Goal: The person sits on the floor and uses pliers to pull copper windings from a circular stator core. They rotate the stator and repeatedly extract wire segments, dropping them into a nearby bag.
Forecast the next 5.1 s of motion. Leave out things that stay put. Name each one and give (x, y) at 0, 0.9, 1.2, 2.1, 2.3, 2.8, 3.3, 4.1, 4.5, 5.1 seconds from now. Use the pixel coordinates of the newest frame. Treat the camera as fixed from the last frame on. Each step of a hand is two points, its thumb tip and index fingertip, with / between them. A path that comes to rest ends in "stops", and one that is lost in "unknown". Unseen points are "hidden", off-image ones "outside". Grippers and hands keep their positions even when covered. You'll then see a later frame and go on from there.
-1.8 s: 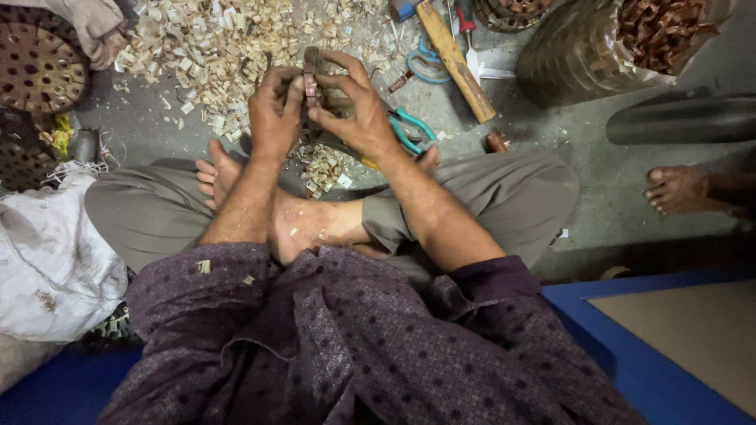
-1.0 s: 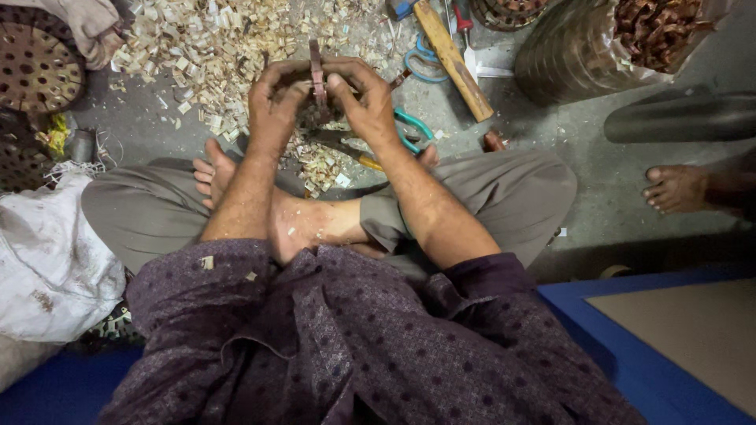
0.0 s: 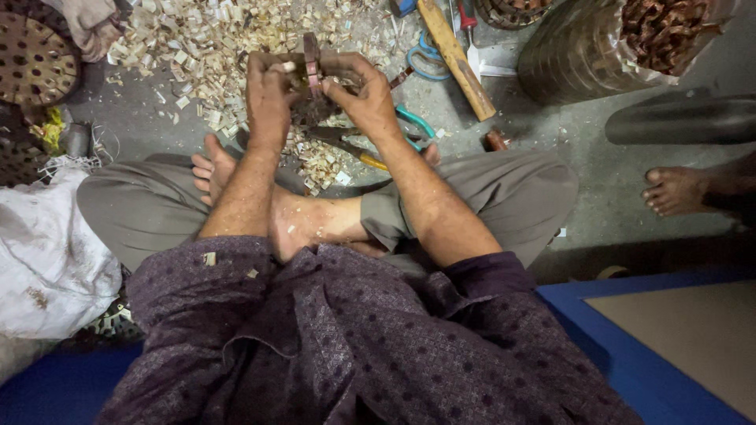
dark round slotted stator core: (313, 73) (317, 88) (321, 88) (321, 90) (319, 91) (317, 93) (318, 82) (323, 87) (324, 84) (320, 78)
left hand: (276, 68)/(278, 62) (308, 78)/(310, 70) (309, 79)/(309, 74) (311, 77)/(314, 69) (310, 76)/(313, 70) (307, 74)/(310, 72) (281, 65)/(290, 64) (313, 79)/(312, 66) (303, 90)/(313, 69) (289, 70)/(286, 67)
right hand: (323, 86)/(324, 63) (335, 99)/(326, 79) (332, 90)/(330, 76) (328, 81)/(331, 76) (328, 77)/(333, 75) (324, 87)/(329, 80) (314, 96)/(324, 67) (330, 90)/(333, 82) (332, 82)/(334, 79) (321, 94)/(329, 57)

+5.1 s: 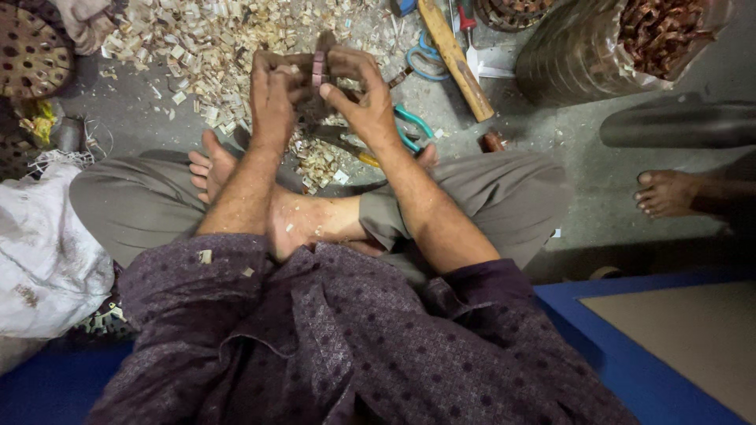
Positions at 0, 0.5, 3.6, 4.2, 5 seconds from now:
dark round slotted stator core: (320, 73) (308, 71) outside stops
round stator core with copper windings: hidden hidden hidden (439, 13) (302, 99)
left hand: (288, 64)/(286, 61) (294, 63)/(289, 57) (336, 86)/(343, 78) (329, 91)/(334, 75) (301, 103)/(282, 74)
right hand: (321, 89)/(330, 52) (329, 93)/(347, 48) unknown

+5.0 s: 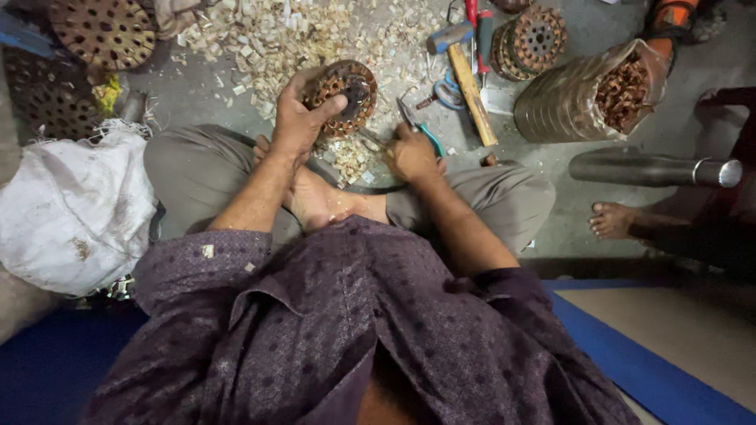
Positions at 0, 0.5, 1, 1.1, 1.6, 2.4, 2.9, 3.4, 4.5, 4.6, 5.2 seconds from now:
round stator core with copper windings: (343, 97) (334, 81) (340, 86) (341, 88) (346, 95) (345, 95) (341, 87) (348, 85) stops
yellow-handled pliers: (378, 143) (393, 114) (374, 122) (373, 123) (378, 126) (373, 125) (372, 116) (387, 111) (384, 121) (382, 120) (379, 117)
left hand: (342, 100)/(327, 70) (342, 98)/(328, 77) (345, 103)/(337, 82) (346, 104)/(339, 83) (351, 108)/(346, 86) (350, 107)/(347, 87) (349, 101)/(343, 76) (346, 103)/(344, 70) stops
right hand: (383, 156)/(394, 151) (396, 137)/(388, 135) (377, 146)/(374, 131) (375, 146)/(373, 132) (380, 147)/(380, 132) (365, 142)/(379, 126) (360, 134)/(381, 129) (393, 132)/(403, 121) (385, 139)/(385, 127) (384, 137)/(388, 124) (364, 134)/(384, 123)

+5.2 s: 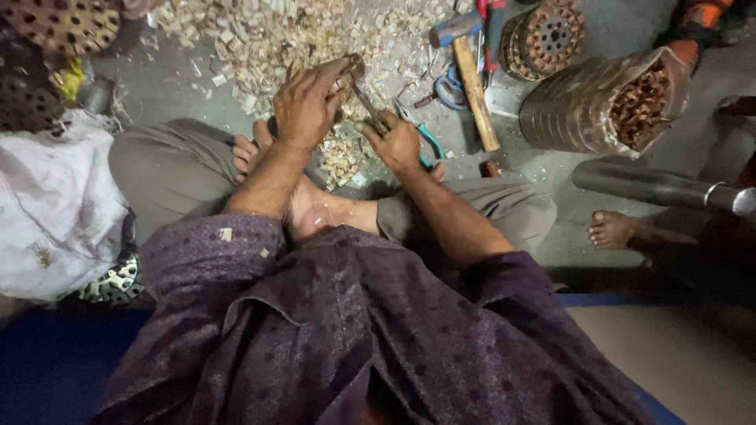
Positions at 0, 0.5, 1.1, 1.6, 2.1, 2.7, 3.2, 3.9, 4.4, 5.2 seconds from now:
left hand: (340, 93)/(341, 60) (335, 92)/(332, 59) (338, 96)/(332, 62) (336, 89)/(328, 57) (337, 94)/(333, 63) (334, 89)/(331, 59) (334, 98)/(332, 60) (334, 99)/(333, 64) (333, 98)/(333, 61) (330, 95)/(325, 56)
right hand: (354, 128)/(376, 117) (388, 130)/(391, 119) (383, 130)/(394, 123) (377, 143)/(370, 130) (367, 129)/(373, 116) (351, 125)/(374, 122) (385, 128)/(389, 114) (368, 141)/(366, 126) (347, 142)/(379, 121) (379, 124)/(383, 112)

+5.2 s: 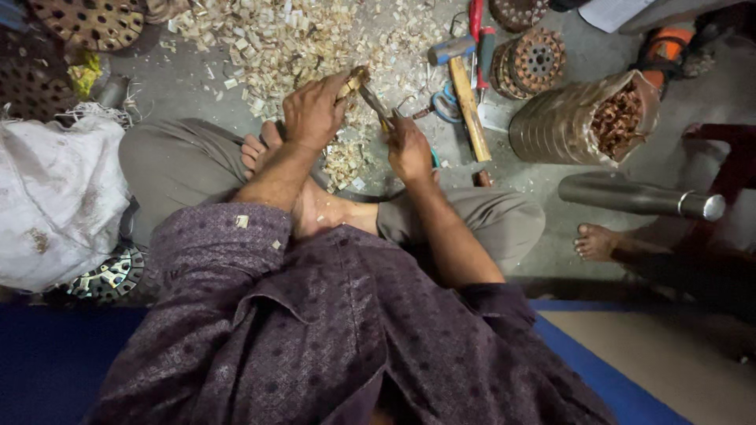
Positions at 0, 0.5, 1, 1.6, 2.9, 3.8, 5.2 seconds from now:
yellow-handled pliers: (379, 111) (382, 125) (380, 129) (376, 126) (378, 129) (373, 116) (376, 125)
right hand: (388, 134)/(392, 123) (378, 147)/(375, 138) (378, 147)/(383, 138) (358, 140)/(380, 135) (377, 152)/(378, 146) (359, 132)/(382, 130) (366, 138)/(385, 127)

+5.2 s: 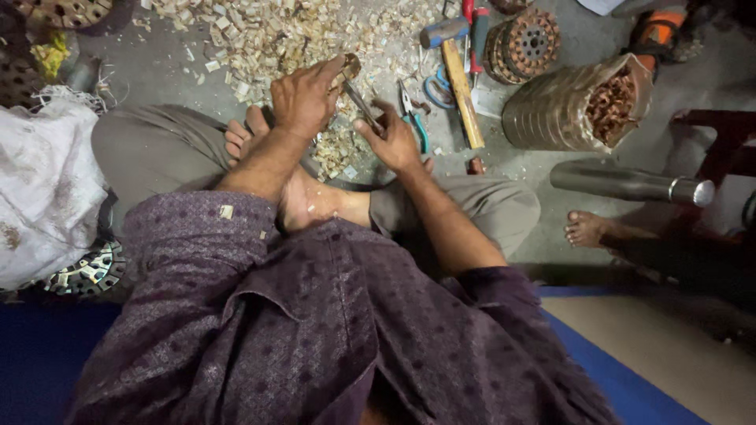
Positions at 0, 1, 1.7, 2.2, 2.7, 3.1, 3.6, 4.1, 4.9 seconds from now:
yellow-handled pliers: (366, 112) (382, 109) (373, 120) (374, 118) (377, 109) (380, 107) (381, 121) (376, 114) (378, 111)
right hand: (355, 125)/(375, 114) (383, 136)/(395, 129) (374, 144)/(374, 131) (361, 133)/(383, 121) (365, 126)/(388, 124) (388, 132)/(396, 118) (380, 139)/(375, 131) (374, 130)/(379, 120) (369, 127)/(392, 129)

